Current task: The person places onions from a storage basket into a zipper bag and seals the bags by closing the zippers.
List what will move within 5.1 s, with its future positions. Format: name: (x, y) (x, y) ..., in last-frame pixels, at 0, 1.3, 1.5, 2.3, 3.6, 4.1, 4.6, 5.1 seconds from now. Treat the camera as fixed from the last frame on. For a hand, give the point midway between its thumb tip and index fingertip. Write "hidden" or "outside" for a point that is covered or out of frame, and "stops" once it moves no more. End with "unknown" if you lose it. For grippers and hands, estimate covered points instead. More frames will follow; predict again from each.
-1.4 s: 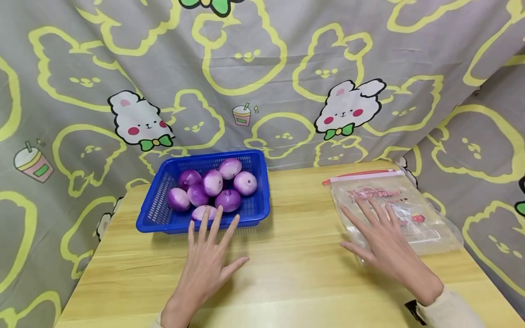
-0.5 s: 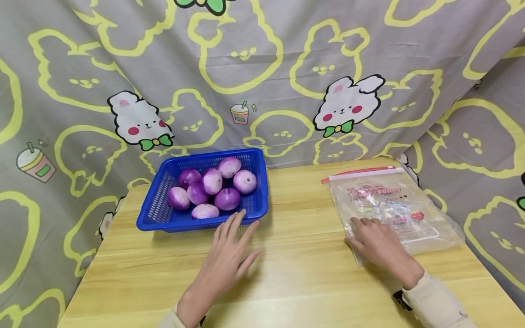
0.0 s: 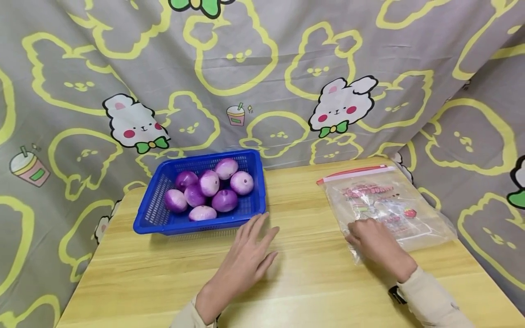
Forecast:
clear zipper bag with pale pink zip: (382, 210) (354, 221) (344, 224) (331, 218) (281, 185) (277, 195) (293, 190) (292, 185)
left hand: (278, 242) (296, 215) (300, 213) (298, 211) (265, 186) (274, 200) (287, 213) (265, 198)
right hand: (353, 240) (328, 233) (323, 238) (319, 234) (272, 205) (286, 209) (299, 200) (314, 184)

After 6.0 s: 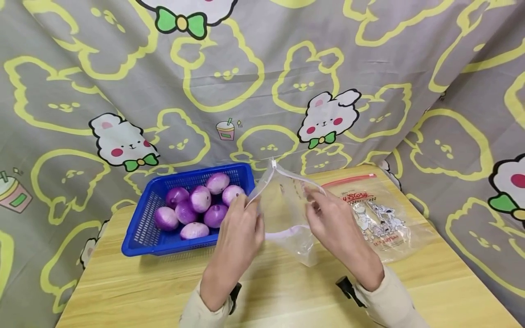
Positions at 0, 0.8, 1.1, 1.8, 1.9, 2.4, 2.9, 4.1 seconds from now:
clear zipper bag with pale pink zip: (285, 210) (283, 211) (288, 211) (292, 210) (291, 208) (295, 201) (288, 201) (285, 204)
left hand: (259, 209) (243, 217) (255, 214) (265, 221) (266, 219) (274, 217) (242, 198) (199, 194)

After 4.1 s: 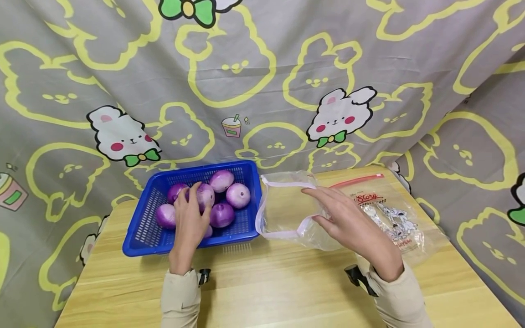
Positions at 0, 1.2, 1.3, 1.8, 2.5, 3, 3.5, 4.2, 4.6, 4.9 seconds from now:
purple and white onion: (204, 197) (218, 210) (219, 210) (216, 207) (216, 199) (220, 195) (233, 197) (258, 204) (268, 208) (276, 210)
left hand: (203, 194) (213, 211) (214, 212) (214, 206) (215, 198) (218, 195) (232, 197) (258, 207) (267, 212) (275, 214)

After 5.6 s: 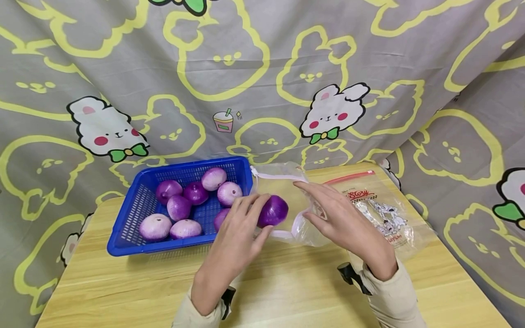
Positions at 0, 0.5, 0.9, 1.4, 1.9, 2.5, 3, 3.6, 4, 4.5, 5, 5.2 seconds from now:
purple and white onion: (272, 210) (313, 204) stops
purple onion: (221, 219) (221, 219) (221, 219) (221, 219) (221, 219) (237, 217) (237, 217) (233, 215) (231, 214) (230, 208) (231, 199) (233, 196)
left hand: (271, 212) (259, 210) (240, 205) (229, 204) (225, 208) (229, 211) (233, 215) (231, 211) (229, 209) (227, 204) (228, 197) (229, 196)

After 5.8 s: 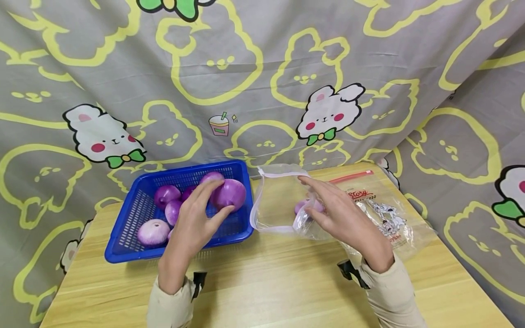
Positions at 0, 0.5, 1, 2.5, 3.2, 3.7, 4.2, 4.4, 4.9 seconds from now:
purple onion: (231, 195) (253, 197) (275, 207) (296, 210) stops
left hand: (228, 196) (250, 201) (273, 212) (280, 236) (288, 238) (290, 236) (274, 223) (253, 217) (193, 215)
right hand: (303, 192) (303, 192) (301, 195) (307, 191) (308, 190) (311, 185) (314, 183) (311, 184) (309, 185)

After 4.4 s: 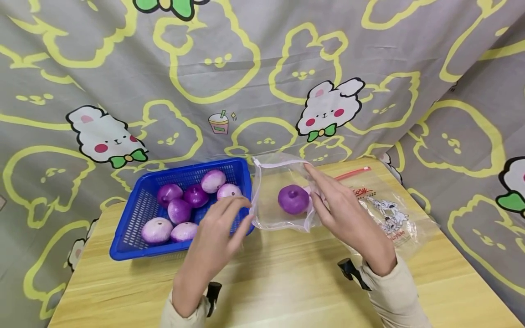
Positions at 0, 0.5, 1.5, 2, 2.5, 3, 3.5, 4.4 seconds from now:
pale lilac onion: (184, 232) (184, 232) (187, 232) (185, 231) (189, 226) (194, 220) (195, 210) (202, 204)
left hand: (252, 213) (193, 212) (185, 229) (184, 226) (189, 223) (193, 215) (195, 207) (201, 204)

